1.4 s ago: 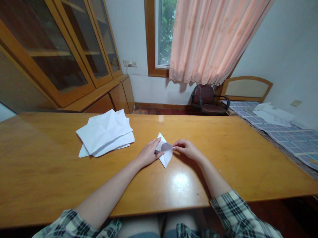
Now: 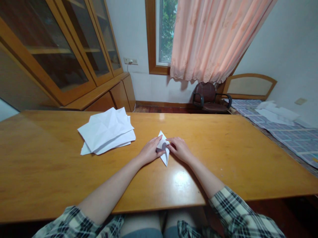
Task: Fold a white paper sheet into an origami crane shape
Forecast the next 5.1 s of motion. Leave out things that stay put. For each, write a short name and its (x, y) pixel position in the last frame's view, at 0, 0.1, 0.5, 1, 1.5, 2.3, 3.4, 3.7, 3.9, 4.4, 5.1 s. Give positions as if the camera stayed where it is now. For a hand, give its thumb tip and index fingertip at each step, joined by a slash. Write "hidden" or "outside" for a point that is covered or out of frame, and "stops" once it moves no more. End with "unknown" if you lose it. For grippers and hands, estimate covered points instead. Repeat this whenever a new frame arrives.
left hand: (164, 151)/(163, 137) (164, 152)/(163, 137) (164, 152)/(164, 137) (165, 162)/(164, 135) (166, 165)/(164, 134) (166, 166)/(164, 134) (166, 165)/(165, 135) (166, 166)/(164, 135) (166, 166)/(164, 135) (168, 164)/(166, 136) (168, 164)/(165, 135)
right hand: (168, 146)/(166, 141) (168, 146)/(166, 142) (166, 147)/(165, 142) (166, 148)/(165, 143) (165, 150)/(164, 138) (166, 153)/(164, 141) (166, 154)/(164, 139) (167, 154)/(164, 139) (167, 154)/(164, 140) (168, 154)/(164, 139) (167, 149)/(168, 138)

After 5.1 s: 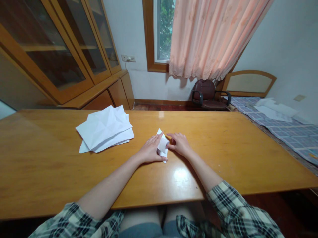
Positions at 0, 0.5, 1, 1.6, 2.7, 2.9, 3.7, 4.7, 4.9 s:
left hand: (167, 161)/(163, 133) (166, 161)/(163, 134) (158, 146)/(165, 136) (157, 142)/(163, 138) (163, 144)/(165, 137) (164, 144)/(167, 138) (163, 143)/(168, 141) stops
right hand: (166, 146)/(167, 136) (167, 144)/(165, 140) (168, 144)/(163, 141) (167, 145)/(163, 139) (165, 142)/(164, 140) (165, 143)/(165, 142) stops

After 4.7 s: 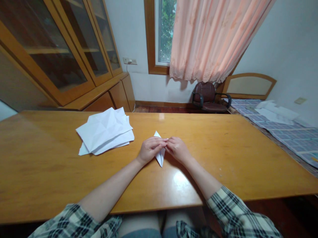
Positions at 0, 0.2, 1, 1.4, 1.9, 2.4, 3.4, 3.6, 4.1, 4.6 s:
left hand: (164, 146)/(167, 146) (164, 145)/(168, 144) (162, 147)/(169, 145) (163, 145)/(167, 144) (164, 145)/(168, 144) (164, 147)/(169, 145) (158, 153)/(164, 144) (158, 153)/(163, 143) (161, 154)/(164, 143) (163, 160)/(164, 143)
right hand: (163, 146)/(164, 147) (164, 145)/(164, 146) (167, 146)/(166, 146) (167, 147)/(166, 143) (168, 145)/(170, 147) (166, 146)/(169, 145) (169, 148)/(163, 143) (169, 147)/(164, 143) (165, 152)/(163, 142) (166, 154)/(165, 141)

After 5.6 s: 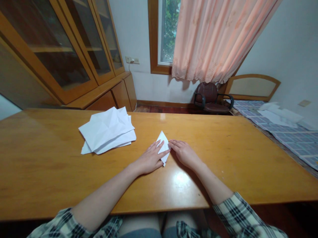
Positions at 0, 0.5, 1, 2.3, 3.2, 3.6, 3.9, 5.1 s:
left hand: (163, 161)/(170, 151) (164, 161)/(172, 153) (164, 162)/(171, 154) (161, 179)/(167, 173) (167, 163)/(167, 143) (168, 165)/(166, 141) (168, 163)/(165, 145) (157, 150)/(159, 150)
right hand: (174, 150)/(168, 145) (175, 150)/(168, 147) (175, 150)/(168, 144) (176, 148)/(168, 146) (177, 152)/(170, 147) (175, 157)/(167, 152) (175, 155)/(167, 152) (171, 151)/(168, 147)

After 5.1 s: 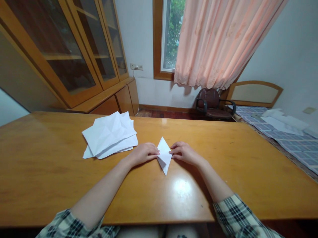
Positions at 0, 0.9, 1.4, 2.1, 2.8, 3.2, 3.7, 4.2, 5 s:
left hand: (158, 156)/(160, 156) (158, 149)/(155, 151) (158, 148)/(155, 151) (158, 151)/(155, 151) (156, 150)/(159, 146) (156, 150)/(162, 145) (158, 152)/(162, 144) (162, 151)/(164, 145) (162, 149)/(164, 142)
right hand: (172, 157)/(169, 153) (169, 148)/(172, 150) (168, 150)/(171, 149) (170, 149)/(173, 151) (171, 150)/(172, 146) (170, 149)/(173, 144) (173, 146)/(172, 147) (172, 149)/(172, 150) (170, 149)/(167, 149)

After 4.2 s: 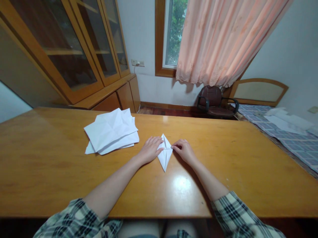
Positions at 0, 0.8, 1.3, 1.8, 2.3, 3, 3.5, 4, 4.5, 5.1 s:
right hand: (173, 146)/(172, 148) (171, 146)/(168, 146) (168, 146)/(167, 147) (166, 146)/(166, 146) (165, 148)/(165, 147) (169, 147)/(174, 147) (169, 146)/(173, 146) (166, 149)/(165, 141) (169, 148)/(166, 142) (171, 157)/(167, 149)

